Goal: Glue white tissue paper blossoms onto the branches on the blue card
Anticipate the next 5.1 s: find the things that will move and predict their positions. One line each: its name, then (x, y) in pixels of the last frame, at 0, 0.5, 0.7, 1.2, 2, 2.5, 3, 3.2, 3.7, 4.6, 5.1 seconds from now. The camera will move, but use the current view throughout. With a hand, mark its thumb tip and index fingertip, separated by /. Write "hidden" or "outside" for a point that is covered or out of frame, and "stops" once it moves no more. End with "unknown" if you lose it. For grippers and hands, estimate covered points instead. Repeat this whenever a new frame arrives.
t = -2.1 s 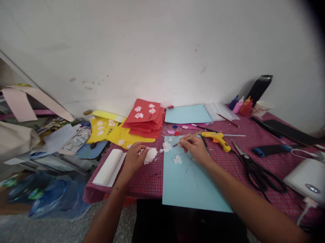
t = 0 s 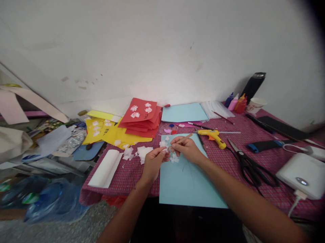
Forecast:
white tissue paper petal: (167, 151) (168, 152) (169, 152) (170, 152) (171, 152) (163, 141) hidden hidden hidden hidden hidden
white tissue paper petal: hidden hidden hidden hidden hidden hidden hidden hidden hidden (148, 146) (161, 146)
left hand: (166, 151)/(167, 148) (168, 152)/(170, 150) (169, 153)/(171, 150) (170, 154)/(172, 153) (171, 155)/(173, 154) (163, 141)/(166, 140) (146, 141)/(148, 138) (140, 147)/(141, 145) (143, 155)/(148, 152) (146, 146)/(145, 146) (158, 146)/(155, 147)
right hand: (172, 145)/(172, 145) (173, 146)/(172, 145) (173, 146)/(172, 146) (173, 148)/(172, 147) (173, 144)/(176, 147) (181, 134)/(181, 138) (180, 134)/(181, 139) (179, 135)/(180, 140) (178, 136)/(180, 140) (177, 137)/(178, 141) (175, 141)/(174, 142)

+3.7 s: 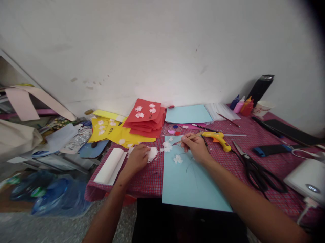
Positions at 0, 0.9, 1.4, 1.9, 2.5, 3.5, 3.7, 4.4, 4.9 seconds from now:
white tissue paper petal: hidden (152, 145) (165, 147) (166, 149) (168, 147) (171, 151) (171, 150) (167, 146) (169, 138)
left hand: (147, 154)/(152, 152) (150, 145)/(149, 146) (162, 146)/(159, 147) (164, 149)/(162, 148) (168, 149)/(167, 144) (171, 152)/(171, 146) (171, 152)/(171, 147) (166, 148)/(166, 143) (167, 139)/(171, 134)
right hand: (183, 137)/(184, 141) (182, 138)/(183, 141) (179, 142)/(178, 143) (177, 143)/(177, 144) (177, 144)/(177, 145) (176, 146)/(176, 149) (176, 148)/(176, 148) (182, 138)/(182, 144) (187, 133)/(187, 139)

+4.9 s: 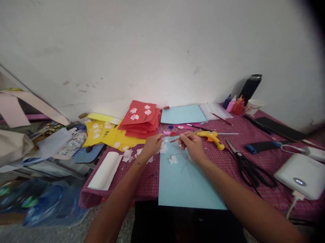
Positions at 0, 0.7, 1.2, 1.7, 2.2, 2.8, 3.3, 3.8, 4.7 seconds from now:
thin wooden-handled craft tool: (183, 137) (181, 139) (180, 139) (179, 140) (177, 145) stops
white tissue paper petal: hidden hidden (148, 155) (149, 150) (160, 154) (162, 154) (163, 156) (163, 155) (167, 157)
left hand: (162, 140)/(166, 135) (142, 156)/(144, 154) (144, 160)/(150, 158) (148, 151)/(147, 153) (159, 154)/(155, 155) (161, 156)/(158, 151) (162, 155)/(159, 152) (163, 155)/(161, 153) (166, 157)/(165, 154)
right hand: (181, 134)/(181, 140) (178, 136)/(179, 142) (178, 136)/(179, 142) (177, 138)/(177, 142) (172, 145)/(173, 148) (171, 144)/(173, 146) (171, 144)/(172, 147) (170, 147)/(170, 149) (169, 149)/(170, 151)

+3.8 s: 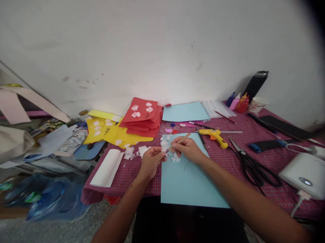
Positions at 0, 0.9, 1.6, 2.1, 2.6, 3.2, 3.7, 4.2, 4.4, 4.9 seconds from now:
thin wooden-handled craft tool: (179, 142) (177, 143) (178, 144) (178, 143) (185, 136) (186, 135) (183, 137) stops
white tissue paper petal: (166, 153) (169, 154) (169, 154) (169, 154) (160, 145) hidden hidden hidden hidden hidden
left hand: (166, 152)/(163, 150) (169, 155)/(167, 152) (169, 156)/(168, 153) (168, 155)/(167, 152) (160, 146)/(158, 144) (154, 142)/(158, 137) (140, 153)/(143, 152) (145, 156)/(148, 155) (145, 156)/(148, 156) (144, 153)/(148, 155)
right hand: (173, 144)/(173, 146) (172, 147)/(173, 149) (172, 149)/(173, 154) (172, 148)/(172, 150) (183, 135)/(182, 137) (184, 133)/(184, 136) (182, 135)/(182, 138) stops

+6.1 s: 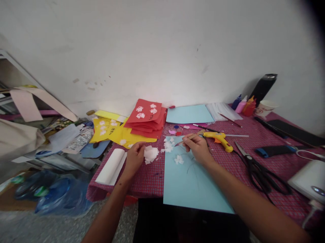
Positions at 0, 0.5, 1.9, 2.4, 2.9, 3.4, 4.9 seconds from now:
thin wooden-handled craft tool: (186, 140) (186, 140) (186, 140) (186, 141) (186, 141) (186, 141) (182, 146)
white tissue paper petal: hidden hidden hidden hidden hidden (148, 150) (165, 155)
left hand: (144, 147)/(146, 144) (148, 154)/(151, 150) (150, 155)/(154, 152) (149, 154)/(153, 154) (148, 154)/(152, 154) (146, 152)/(148, 151) (162, 157)/(164, 152)
right hand: (184, 138)/(185, 140) (184, 138)/(184, 141) (184, 139)/(184, 141) (183, 139)/(184, 141) (183, 139)/(184, 142) (183, 139)/(183, 142) (176, 149)/(175, 149)

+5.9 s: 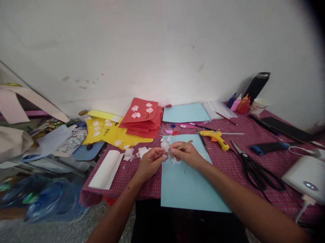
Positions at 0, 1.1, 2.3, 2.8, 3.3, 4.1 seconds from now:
left hand: (166, 158)/(165, 152) (163, 154)/(164, 153) (163, 155)/(165, 152) (167, 159)/(170, 158) stops

